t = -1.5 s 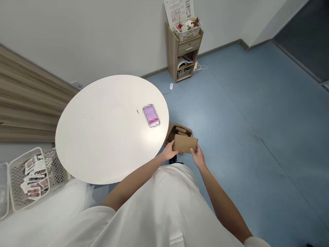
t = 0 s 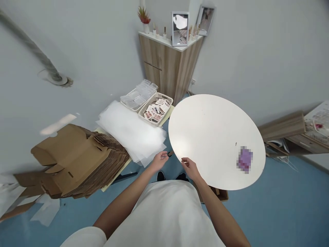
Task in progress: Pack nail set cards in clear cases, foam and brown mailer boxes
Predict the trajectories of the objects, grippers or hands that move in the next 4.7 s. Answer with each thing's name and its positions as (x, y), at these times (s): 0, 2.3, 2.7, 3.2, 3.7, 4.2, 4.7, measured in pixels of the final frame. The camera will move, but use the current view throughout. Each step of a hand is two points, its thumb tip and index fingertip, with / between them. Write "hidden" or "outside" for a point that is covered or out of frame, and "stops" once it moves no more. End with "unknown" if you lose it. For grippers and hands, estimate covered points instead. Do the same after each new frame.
white card of reddish press-on nails: hidden (151, 117) (155, 114) (197, 140) (213, 154) (215, 155) (212, 155)
left hand: (169, 157)/(168, 153) (147, 114)/(148, 114) (151, 110)/(152, 110) (195, 128)/(195, 131) (213, 148)/(210, 150) (212, 153)/(209, 154) (209, 153)/(208, 154)
right hand: (184, 163)/(182, 160) (152, 119)/(153, 118) (157, 114)/(158, 115) (200, 139)/(200, 140) (218, 157)/(217, 159) (223, 157)/(220, 157) (221, 156)/(218, 155)

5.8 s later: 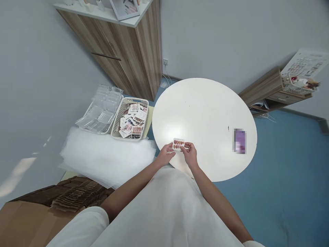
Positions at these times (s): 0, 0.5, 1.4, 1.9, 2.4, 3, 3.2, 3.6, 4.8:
white card of reddish press-on nails: (178, 145) (164, 144) (163, 130) stops
left hand: (175, 153)/(173, 144) (161, 150)/(161, 142) (160, 139)/(159, 130) (160, 136)/(158, 128) (158, 142)/(157, 135) (158, 155)/(157, 151) (148, 160)/(146, 155) (128, 164)/(126, 158) (102, 124)/(101, 118)
right hand: (182, 147)/(185, 144) (165, 150)/(168, 142) (163, 137)/(169, 131) (163, 136)/(168, 129) (169, 146)/(172, 140) (170, 154)/(169, 151) (162, 153)/(161, 150) (131, 153)/(132, 149) (112, 120)/(110, 113)

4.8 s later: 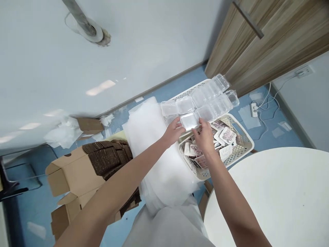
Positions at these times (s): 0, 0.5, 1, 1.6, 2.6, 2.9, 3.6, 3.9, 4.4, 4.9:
clear hinged plastic case: (189, 121) (189, 121) (191, 124) (216, 228) outside outside outside outside outside outside
left hand: (185, 130)/(188, 119) (186, 131)/(186, 118) (185, 130)/(186, 119) (204, 246)/(213, 215) outside outside outside outside outside outside
right hand: (194, 129)/(199, 118) (194, 130)/(197, 118) (194, 135)/(200, 122) outside/(235, 240) outside outside outside outside outside outside

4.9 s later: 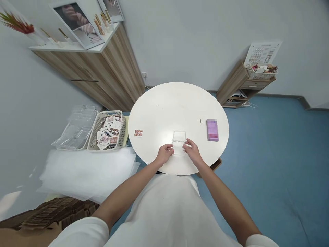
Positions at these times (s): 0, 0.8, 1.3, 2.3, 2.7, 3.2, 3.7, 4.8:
white card of reddish press-on nails: (138, 133) (138, 133) (138, 133) (138, 133) (138, 133) (139, 135) (139, 134) (179, 147)
left hand: (174, 150)/(174, 147) (176, 156)/(172, 150) (178, 154)/(176, 148) (150, 152)/(150, 146) (135, 139)/(134, 129) (136, 139)/(137, 131) (136, 139)/(137, 130) (175, 152)/(177, 142)
right hand: (184, 146)/(186, 141) (183, 157)/(185, 150) (183, 155)/(183, 147) (166, 152)/(166, 145) (145, 141)/(147, 134) (143, 139)/(145, 131) (144, 139)/(145, 131) (183, 152)/(183, 142)

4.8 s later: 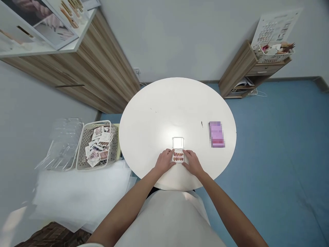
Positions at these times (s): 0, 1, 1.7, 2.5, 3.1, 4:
white card of reddish press-on nails: (178, 157) (178, 156) (174, 165) (160, 168) (162, 169) (169, 168)
clear hinged plastic case: (178, 154) (178, 154) (174, 165) (160, 168) (162, 169) (169, 168)
left hand: (175, 163)/(176, 151) (174, 161)/(172, 153) (169, 164)/(169, 158) (153, 168)/(157, 160) (157, 174)/(159, 179) (165, 178)/(162, 164)
right hand: (184, 163)/(183, 151) (184, 162)/(185, 150) (181, 157)/(178, 153) (167, 172)/(171, 161) (169, 176)/(174, 162) (175, 172)/(179, 163)

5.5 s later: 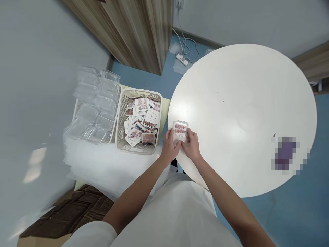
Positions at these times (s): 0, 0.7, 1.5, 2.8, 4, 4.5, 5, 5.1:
white foam sheet: (116, 168) (116, 168) (116, 168) (116, 168) (119, 171) (122, 188) (180, 171) (197, 169)
left hand: (180, 141)/(174, 127) (183, 146)/(171, 132) (177, 205)/(171, 190) (135, 177)/(134, 168) (127, 178)/(128, 172) (134, 201)/(128, 189) (173, 185)/(165, 171) (185, 181)/(179, 168)
right hand: (182, 142)/(189, 127) (183, 152)/(193, 132) (199, 195)/(192, 184) (144, 167)/(135, 159) (130, 171)/(122, 168) (131, 201)/(120, 190) (210, 190)/(209, 172) (228, 187)/(231, 167)

